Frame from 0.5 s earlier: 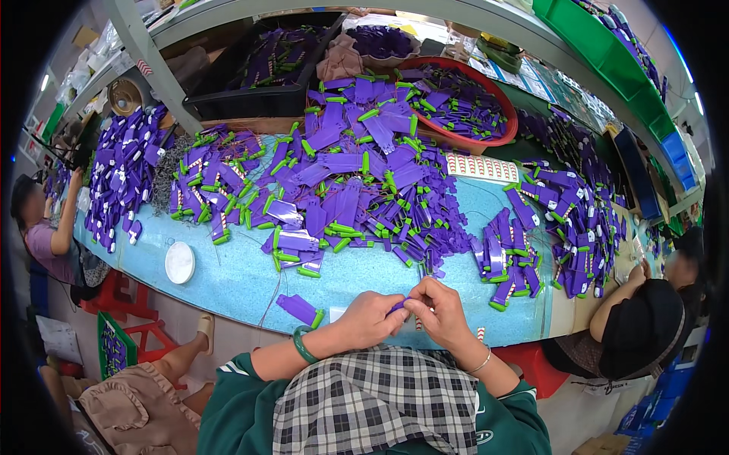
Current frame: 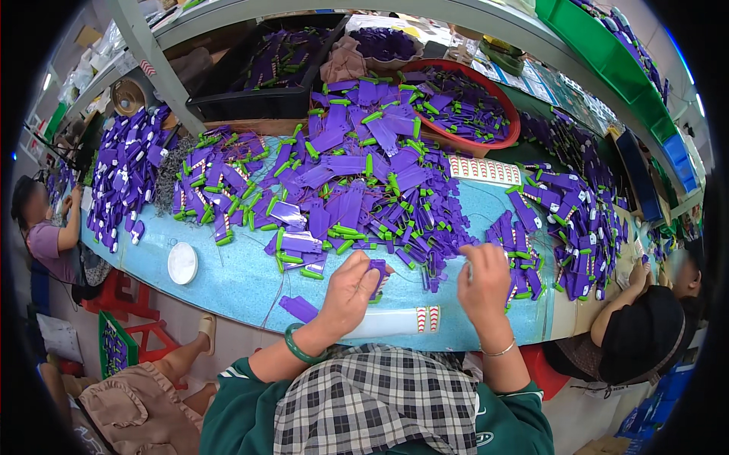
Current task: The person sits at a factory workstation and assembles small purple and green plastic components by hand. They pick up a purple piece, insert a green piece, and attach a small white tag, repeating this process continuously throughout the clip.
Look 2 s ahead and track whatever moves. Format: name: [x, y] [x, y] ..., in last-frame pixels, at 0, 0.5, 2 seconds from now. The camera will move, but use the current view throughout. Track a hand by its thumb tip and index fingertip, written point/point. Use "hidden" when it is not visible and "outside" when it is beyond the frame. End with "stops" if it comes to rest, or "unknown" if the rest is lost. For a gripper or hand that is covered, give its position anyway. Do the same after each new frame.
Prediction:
purple plastic piece with green end: [375, 276] [391, 308] [476, 258]
purple plastic piece with green end: [300, 308] [300, 308] [387, 300]
left hand: [377, 271]/[388, 273] [398, 291]/[405, 301] [390, 308]/[393, 279]
right hand: [455, 267]/[465, 243] [462, 282]/[439, 280] [400, 312]/[403, 305]

